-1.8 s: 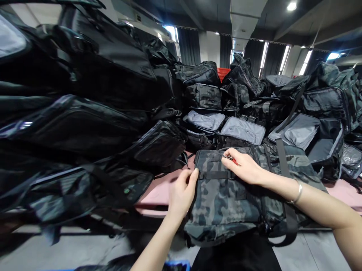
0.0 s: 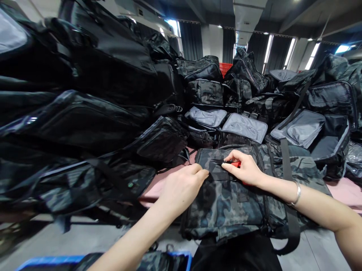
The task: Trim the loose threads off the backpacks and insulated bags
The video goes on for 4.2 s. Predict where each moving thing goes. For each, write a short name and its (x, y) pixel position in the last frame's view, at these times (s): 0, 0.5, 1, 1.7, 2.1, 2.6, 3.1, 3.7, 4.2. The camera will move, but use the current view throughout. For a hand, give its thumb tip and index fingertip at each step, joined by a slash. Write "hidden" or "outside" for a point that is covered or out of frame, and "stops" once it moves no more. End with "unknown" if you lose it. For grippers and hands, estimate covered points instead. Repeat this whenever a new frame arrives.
camouflage backpack: (258, 194) (258, 195) (256, 192) (256, 189) (254, 186) (256, 185) (255, 184) (255, 186) (258, 184)
red-handled thread snips: (231, 163) (228, 172) (250, 157) (261, 162) (259, 162) (258, 166) (252, 182) (259, 163) (264, 175)
left hand: (204, 176)/(206, 178) (197, 176)/(199, 177) (223, 181)/(235, 162) (229, 169)/(231, 167) (241, 186)/(240, 187) (236, 187)/(235, 190) (235, 186)/(233, 190) (246, 185)/(247, 184) (240, 185)/(241, 186)
right hand: (223, 166)/(226, 165) (222, 176)/(225, 172) (242, 139)/(243, 144) (253, 158)/(254, 160) (251, 160)/(254, 161) (252, 174)/(253, 169) (250, 190)/(250, 186) (251, 165)/(254, 165) (261, 184)/(260, 179)

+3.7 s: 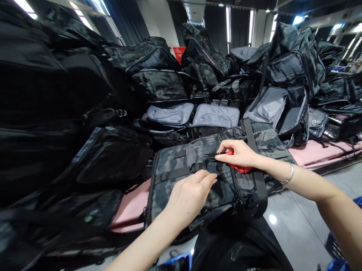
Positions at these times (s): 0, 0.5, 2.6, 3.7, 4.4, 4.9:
camouflage backpack: (223, 178) (224, 176) (224, 177) (225, 189) stops
red-handled thread snips: (224, 154) (229, 165) (249, 132) (193, 184) (195, 168) (180, 173)
left hand: (212, 181)/(216, 178) (204, 184)/(207, 184) (189, 210)/(182, 219) (175, 167)/(177, 166) (162, 175)/(164, 175) (162, 176)/(165, 175)
right hand: (215, 159)/(219, 157) (227, 175)/(227, 170) (239, 137)/(240, 133) (196, 184)/(187, 185) (190, 171)/(186, 166) (180, 176)/(178, 169)

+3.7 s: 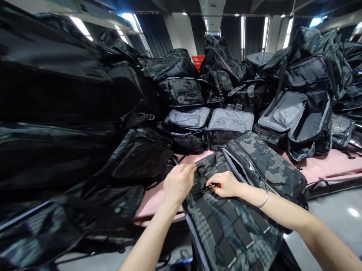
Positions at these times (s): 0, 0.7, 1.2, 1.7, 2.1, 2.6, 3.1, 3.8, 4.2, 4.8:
red-handled thread snips: (212, 187) (215, 172) (202, 175) (202, 174) (204, 173) (206, 172) (219, 165) (216, 170) (209, 173) (209, 174)
left hand: (196, 169)/(198, 168) (187, 176)/(187, 176) (187, 177)/(188, 176) (189, 178)/(191, 176) (187, 178)/(188, 176) (189, 180)/(190, 177) (185, 178)/(184, 175) (186, 177)/(190, 174) (188, 178)/(192, 178) (190, 178)/(194, 178)
right hand: (214, 187)/(206, 187) (211, 175)/(206, 169) (202, 178)/(199, 172) (203, 178)/(199, 172) (206, 176)/(202, 172) (207, 174)/(202, 172) (214, 165)/(210, 167) (214, 171)/(212, 168) (210, 176)/(208, 170) (210, 176)/(208, 171)

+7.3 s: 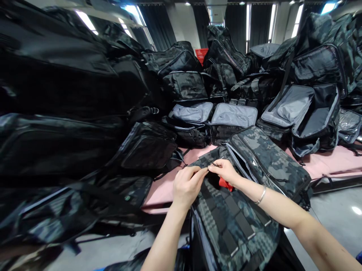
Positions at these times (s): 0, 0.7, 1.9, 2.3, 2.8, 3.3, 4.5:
camouflage backpack: (242, 190) (243, 190) (241, 190) (241, 185) (239, 180) (237, 179) (219, 171)
red-handled thread snips: (216, 166) (218, 162) (242, 151) (289, 183) (280, 200) (260, 179) (249, 198)
left hand: (204, 174)/(206, 170) (203, 169)/(204, 169) (201, 164)/(201, 163) (208, 158)/(209, 156) (245, 221)/(246, 218) (253, 251)/(253, 249) (212, 242)/(210, 243)
right hand: (208, 168)/(213, 172) (213, 166)/(213, 162) (237, 148)/(236, 146) (282, 184)/(280, 178) (272, 201)/(268, 195) (250, 176)/(252, 181) (243, 201)/(241, 192)

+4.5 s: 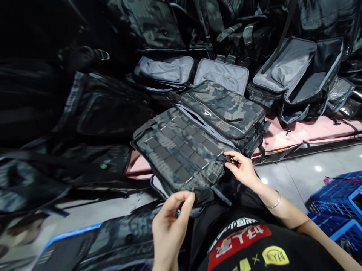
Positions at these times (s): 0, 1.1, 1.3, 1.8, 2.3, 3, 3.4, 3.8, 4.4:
red-handled thread snips: (233, 161) (216, 183) (214, 187) (222, 179) (222, 178) (215, 183) (247, 171) (217, 181) (216, 183)
left hand: (193, 198)/(191, 199) (201, 194)/(199, 194) (204, 196)/(201, 192) (207, 194)/(205, 192) (198, 189)/(197, 190) (199, 189)/(197, 189) (200, 187)/(198, 189) (198, 188)/(197, 191) (203, 189)/(201, 190)
right hand: (227, 164)/(225, 156) (205, 187)/(210, 191) (212, 187)/(213, 193) (214, 187)/(219, 190) (220, 183)/(218, 177) (215, 188)/(214, 184) (238, 177)/(235, 174) (220, 185)/(218, 181) (220, 186)/(217, 186)

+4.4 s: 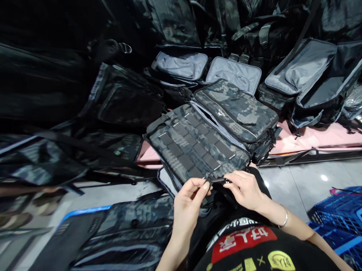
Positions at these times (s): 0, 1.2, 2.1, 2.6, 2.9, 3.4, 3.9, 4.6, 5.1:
red-handled thread snips: (222, 180) (240, 182) (234, 184) (232, 184) (231, 185) (230, 184) (241, 181) (229, 185) (238, 189)
left hand: (209, 185)/(207, 186) (214, 197)/(217, 201) (220, 187)/(220, 188) (218, 188)/(218, 191) (218, 188)/(219, 191) (218, 187)/(218, 191) (218, 188)/(218, 186) (218, 188)/(218, 192) (222, 189)/(222, 188)
right hand: (226, 184)/(223, 184) (236, 187)/(234, 186) (236, 188)/(235, 184) (234, 189)/(233, 184) (233, 189)/(232, 185) (231, 188)/(230, 185) (238, 184)/(236, 181) (232, 191)/(232, 188) (235, 193)/(234, 186)

